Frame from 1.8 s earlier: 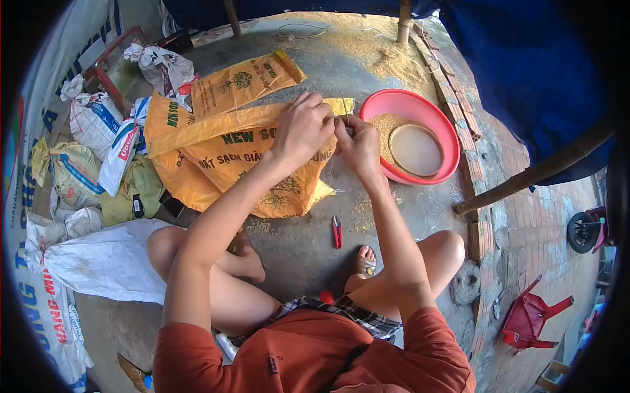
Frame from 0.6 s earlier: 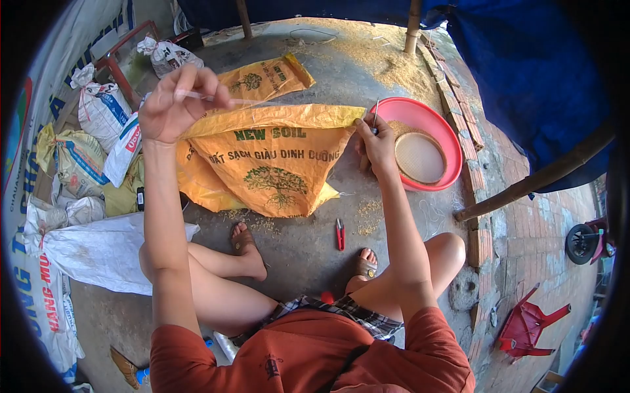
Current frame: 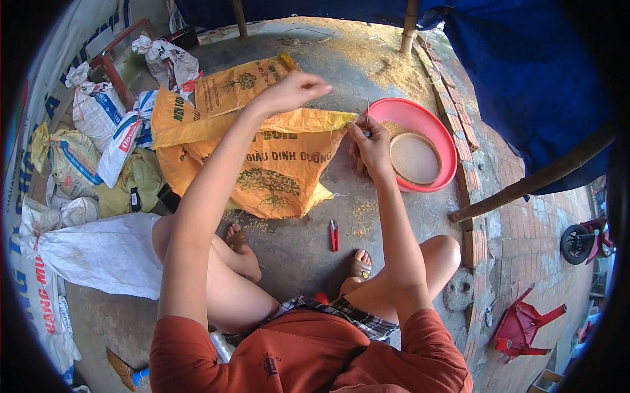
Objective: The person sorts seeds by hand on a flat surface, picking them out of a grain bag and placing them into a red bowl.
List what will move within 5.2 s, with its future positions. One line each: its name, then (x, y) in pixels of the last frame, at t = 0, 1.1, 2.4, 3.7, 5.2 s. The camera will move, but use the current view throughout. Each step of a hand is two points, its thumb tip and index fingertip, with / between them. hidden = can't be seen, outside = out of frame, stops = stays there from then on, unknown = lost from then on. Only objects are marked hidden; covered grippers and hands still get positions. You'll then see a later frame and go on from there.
white plastic thread: (318, 106) (317, 106) (317, 110) (327, 117) (299, 99)
left hand: (330, 89)/(329, 89) (328, 92)/(313, 85) (308, 110)/(309, 93) (308, 115)/(306, 116) (293, 79)/(304, 79)

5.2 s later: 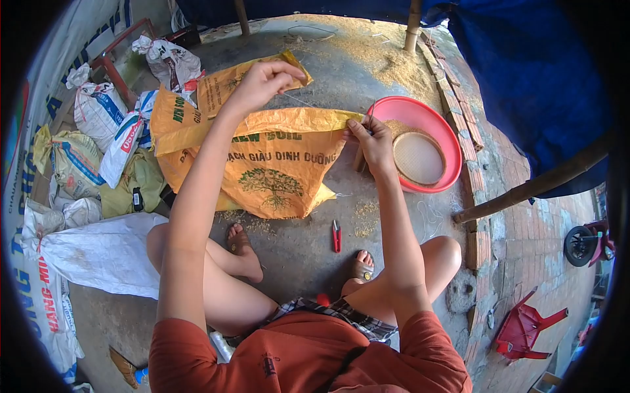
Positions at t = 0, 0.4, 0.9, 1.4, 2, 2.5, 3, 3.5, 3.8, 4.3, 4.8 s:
wooden-handled sewing awl: (367, 126) (368, 127) (372, 131) (334, 149) (329, 145) (329, 152) (329, 147) (328, 148) (331, 147) (319, 151) (322, 147)
white plastic thread: (298, 100) (297, 107) hidden hidden hidden hidden hidden hidden hidden hidden (313, 116)
left hand: (292, 79)/(303, 80) (270, 68)/(258, 53) (311, 116)/(306, 105) (304, 104)/(304, 97) (304, 102)/(304, 97) (309, 112)/(308, 102) (317, 108)/(315, 102) (315, 112)/(316, 108) (318, 114)/(322, 111) (338, 90)/(338, 102) (323, 91)/(312, 112)
right hand: (351, 120)/(350, 126) (352, 120)/(350, 124) (362, 112)/(357, 112) (321, 143)/(327, 125) (320, 140)/(321, 124) (321, 135)/(316, 125) (318, 142)/(322, 125) (318, 138)/(310, 127) (326, 127)/(310, 130) (308, 147)/(307, 145) (310, 143)/(307, 143)

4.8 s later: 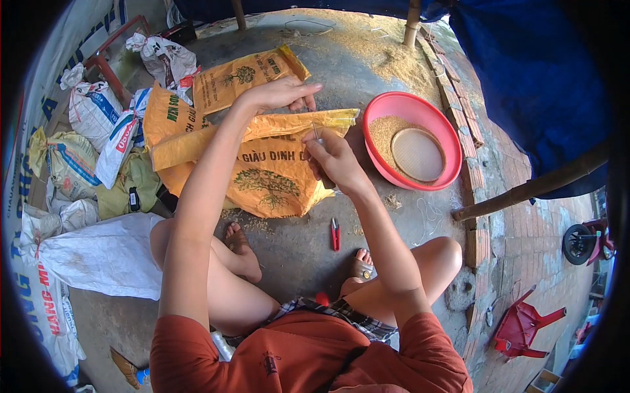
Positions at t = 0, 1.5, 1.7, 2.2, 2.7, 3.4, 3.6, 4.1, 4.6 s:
left hand: (321, 88)/(310, 110) (304, 107)/(303, 103) (298, 101)/(298, 98) (292, 100)/(298, 100) (299, 112)/(302, 109) (312, 111)/(309, 103) (310, 115)/(302, 101) (305, 100)/(295, 90) (312, 108)/(309, 97)
right hand: (308, 143)/(305, 143) (311, 146)/(311, 145) (314, 143)/(312, 142) (318, 137)/(310, 133) (320, 133)/(307, 129) (323, 130)/(310, 127) (318, 132)/(317, 122) (333, 121)/(313, 113) (321, 143)/(328, 113)

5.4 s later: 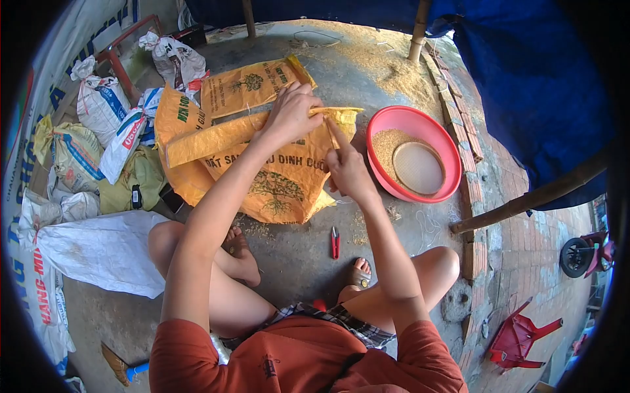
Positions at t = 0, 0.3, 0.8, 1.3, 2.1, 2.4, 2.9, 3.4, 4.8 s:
wooden-handled sewing awl: (338, 149) (344, 159) (346, 167) (344, 167) (359, 142) (360, 140) (344, 135) (348, 133) (355, 137)
left hand: (320, 115)/(318, 107) (314, 115)/(310, 105) (313, 117)/(308, 109) (312, 113)/(307, 104) (331, 124)/(327, 117) (322, 121)/(319, 113) (311, 120)/(313, 109) (314, 118)/(314, 111) (320, 124)/(321, 119)
right hand: (333, 153)/(334, 121) (341, 144)/(322, 132) (341, 146)/(328, 137) (341, 150)/(320, 150) (345, 135)/(344, 136) (346, 135)/(349, 130) (334, 131)/(339, 123) (337, 127)/(343, 126) (342, 131)/(343, 120)

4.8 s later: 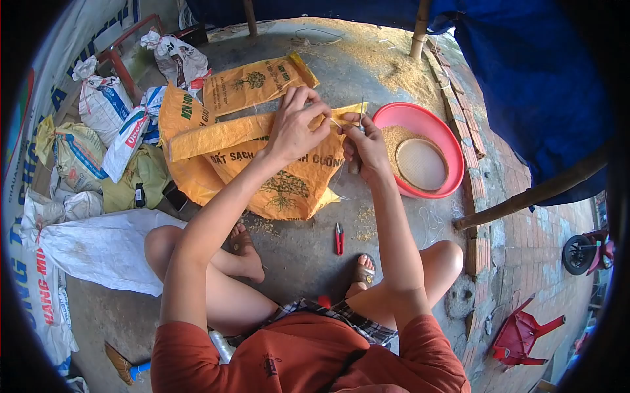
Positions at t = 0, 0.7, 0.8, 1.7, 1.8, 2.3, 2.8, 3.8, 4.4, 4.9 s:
wooden-handled sewing awl: (359, 133) (360, 136) (361, 137) (364, 137) (363, 137) (359, 139) (359, 138) (373, 131) (343, 147) (329, 155)
white plastic thread: (337, 123) (338, 126) (338, 125) (335, 125) (334, 125) (336, 124) (336, 126) (294, 98) (307, 168) (322, 136)
left hand: (324, 119)/(325, 114) (326, 122)/(326, 120) (327, 122)/(326, 120) (327, 132)/(327, 128) (327, 130)/(326, 127) (334, 125)/(331, 124) (334, 128)/(334, 127) (278, 72)/(279, 71) (248, 114)/(263, 94) (345, 104)/(340, 116)
right hand: (346, 126)/(348, 116) (346, 137)/(354, 134) (346, 132)/(354, 132) (347, 121)/(341, 122) (346, 121)/(340, 123) (341, 126)/(337, 129) (343, 125)/(338, 124) (359, 120)/(356, 120) (326, 139)/(323, 135) (317, 157)/(315, 150)

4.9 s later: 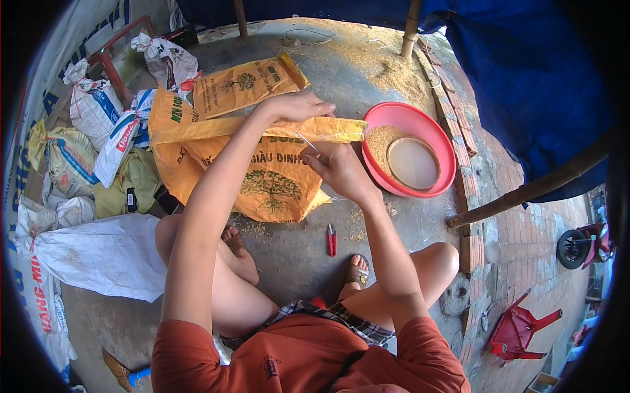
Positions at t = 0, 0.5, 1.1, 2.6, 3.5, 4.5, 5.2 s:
wooden-handled sewing awl: (321, 157) (320, 152) (363, 134) (370, 132) (378, 134) stops
white plastic thread: (313, 138) (309, 102) (308, 107) (317, 125) (316, 126) hidden hidden
left hand: (336, 105)/(331, 117) (302, 86)/(293, 96) (298, 92)/(294, 93) (309, 128)/(301, 124) (289, 105)/(281, 106) (225, 68)/(213, 62) (244, 107)/(245, 101)
right hand: (309, 159)/(307, 152) (310, 157)/(311, 153) (344, 128)/(358, 104) (354, 120)/(353, 126) (364, 119)/(362, 124) stops

